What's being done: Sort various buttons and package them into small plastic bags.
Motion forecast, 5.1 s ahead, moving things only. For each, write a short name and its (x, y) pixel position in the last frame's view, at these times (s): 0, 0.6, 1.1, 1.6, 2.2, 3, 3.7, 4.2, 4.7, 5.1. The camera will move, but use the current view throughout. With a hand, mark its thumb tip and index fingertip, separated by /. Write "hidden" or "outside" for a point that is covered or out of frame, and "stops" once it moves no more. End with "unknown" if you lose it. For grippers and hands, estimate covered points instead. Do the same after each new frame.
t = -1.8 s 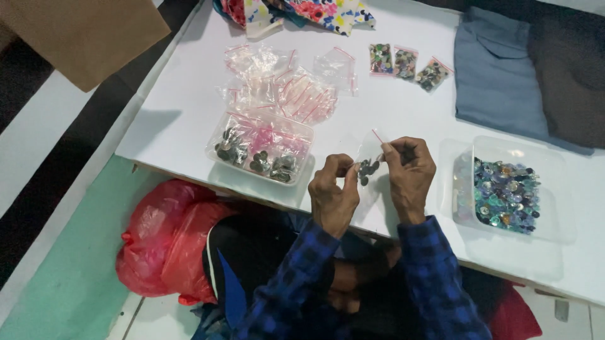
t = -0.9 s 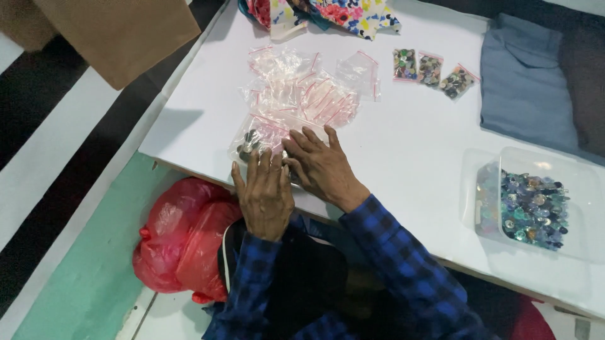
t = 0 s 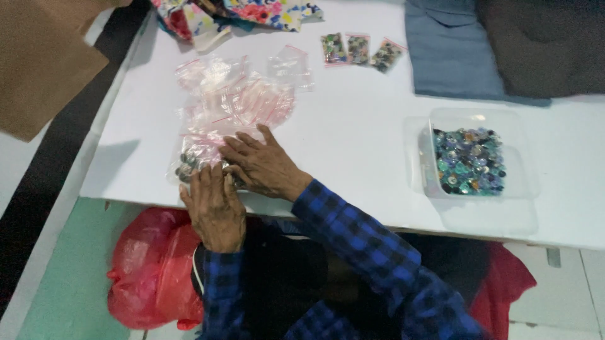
small zip bag of dark buttons: (230, 170) (256, 165) stops
left hand: (230, 176)/(217, 162) (325, 176)/(325, 168) (458, 154)/(467, 153) (455, 155)/(464, 149) (472, 144)/(485, 130) (460, 162)/(468, 157) (465, 145)/(480, 142) (467, 148)/(478, 148) (470, 140)/(485, 137) (466, 145)/(480, 141)
right hand: (227, 168)/(219, 149) (342, 155)/(347, 140) (522, 163)/(512, 155) (492, 157)/(483, 146) (509, 141)/(506, 127) (489, 164)/(483, 167) (501, 157)/(494, 142) (498, 156)/(493, 141) (514, 145)/(509, 129) (514, 144)/(507, 131)

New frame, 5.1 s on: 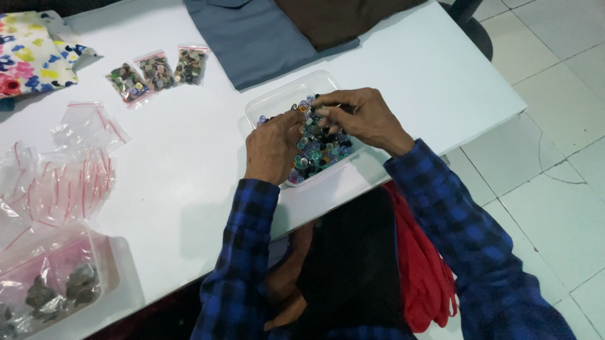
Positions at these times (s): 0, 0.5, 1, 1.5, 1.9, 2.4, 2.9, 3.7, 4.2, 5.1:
three dark grey buttons: hidden hidden hidden hidden hidden hidden (248, 148) (205, 193) stops
left hand: (294, 129)/(304, 119) (296, 129)/(303, 120) (295, 129)/(303, 122) (295, 131)/(302, 123) (294, 129)/(300, 122) (303, 131)/(307, 121) (244, 154)/(243, 145) (197, 199)/(196, 194) (202, 199)/(196, 190) (280, 146)/(287, 133)
right hand: (323, 113)/(312, 103) (326, 127)/(318, 121) (318, 124)/(311, 125) (313, 122)/(308, 121) (318, 135)/(319, 132) (313, 124)/(309, 119) (257, 150)/(250, 142) (214, 194)/(212, 184) (211, 196)/(211, 179) (313, 132)/(306, 123)

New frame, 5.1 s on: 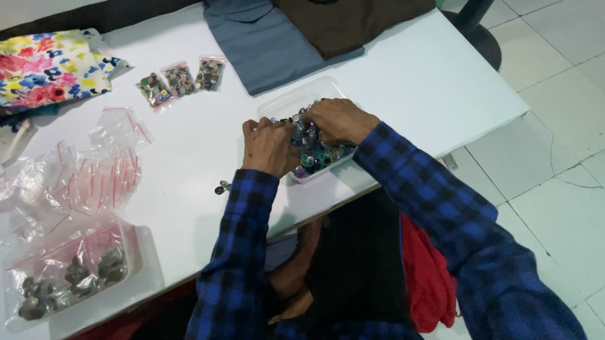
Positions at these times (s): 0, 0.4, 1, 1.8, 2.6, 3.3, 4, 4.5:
left hand: (291, 145)/(297, 133) (294, 148)/(299, 135) (285, 117)/(291, 108) (285, 120)/(291, 108) (304, 127)/(306, 125) (296, 123)/(298, 120) (300, 128)/(305, 124) (303, 129)/(306, 128)
right hand: (321, 132)/(314, 124) (333, 127)/(324, 125) (330, 114)/(322, 113) (316, 118)/(311, 119) (309, 119)/(299, 112) (324, 122)/(321, 118) (324, 147)/(317, 144) (324, 122)/(313, 125)

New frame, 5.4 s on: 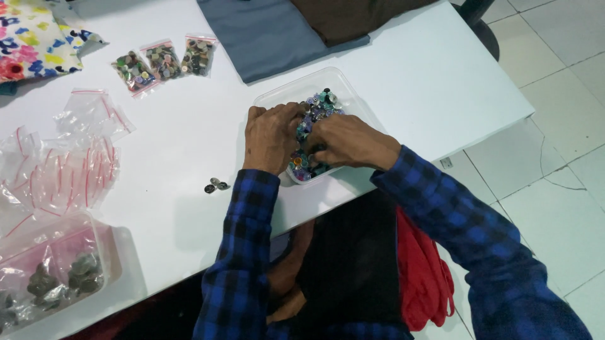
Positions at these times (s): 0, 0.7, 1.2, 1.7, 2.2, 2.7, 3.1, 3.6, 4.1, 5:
left hand: (298, 118)/(301, 114) (295, 114)/(302, 108) (286, 113)/(294, 110) (284, 115)/(289, 113) (284, 116)/(289, 110) (284, 116)/(291, 110) (283, 116)/(289, 109) (285, 117)/(290, 112) (286, 115)/(291, 110) (300, 122)/(307, 110)
right hand: (311, 156)/(307, 149) (322, 114)/(316, 107) (319, 131)/(315, 126) (307, 141)/(309, 139) (300, 148)/(298, 144) (309, 124)/(298, 118) (300, 148)/(296, 147) (300, 148)/(307, 147) (307, 132)/(300, 128) (312, 114)/(308, 107)

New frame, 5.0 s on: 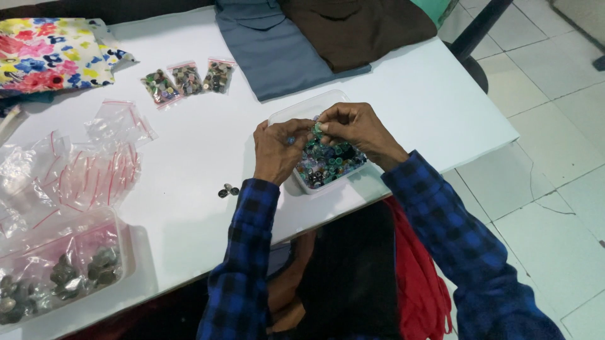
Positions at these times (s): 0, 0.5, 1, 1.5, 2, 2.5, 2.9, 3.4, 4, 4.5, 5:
small bunch of grey buttons: (316, 127) (287, 153) (227, 207) (231, 209) (228, 201) stops
left hand: (310, 135)/(316, 125) (286, 155)/(285, 150) (225, 214)/(225, 209) (228, 217)/(218, 203) (226, 209)/(215, 199) (226, 209)/(214, 194) (229, 210)/(217, 193) (219, 218)/(209, 203) (302, 160)/(309, 160) (302, 150)/(305, 155) (304, 139)/(306, 131)
right hand: (321, 128)/(317, 122) (292, 151)/(284, 140) (227, 212)/(227, 201) (235, 215)/(231, 191) (235, 204)/(229, 180) (233, 205)/(224, 183) (236, 206)/(230, 180) (284, 205)/(280, 199) (327, 146)/(324, 145) (325, 129)/(323, 127) (329, 132)/(321, 119)

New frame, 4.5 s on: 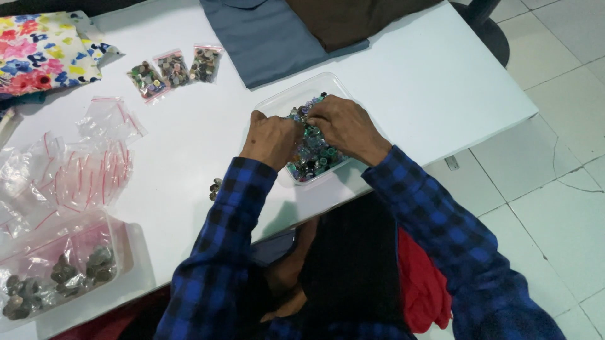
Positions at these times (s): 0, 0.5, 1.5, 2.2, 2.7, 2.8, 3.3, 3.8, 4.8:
pinch of grey buttons: hidden (297, 120) (210, 210) (210, 207) hidden hidden hidden (209, 210) hidden
empty clear zip bag with red seal: (112, 119) (112, 119) (112, 119) (112, 119) (112, 119) (112, 119) (98, 125) (125, 161) (187, 178)
left hand: (288, 141)/(292, 146) (286, 131)/(286, 122) (201, 213)/(191, 216) (209, 213)/(191, 207) (152, 210)/(147, 196) (149, 210)/(147, 196) (149, 206)/(146, 192) (153, 199)/(126, 194) (188, 184)/(181, 190)
right hand: (310, 118)/(308, 116) (307, 123)/(299, 109) (226, 206)/(223, 204) (215, 193)/(217, 184) (138, 165)/(132, 154) (130, 152)/(121, 138) (125, 137)/(118, 140) (116, 155)/(113, 156) (184, 199)/(173, 184)

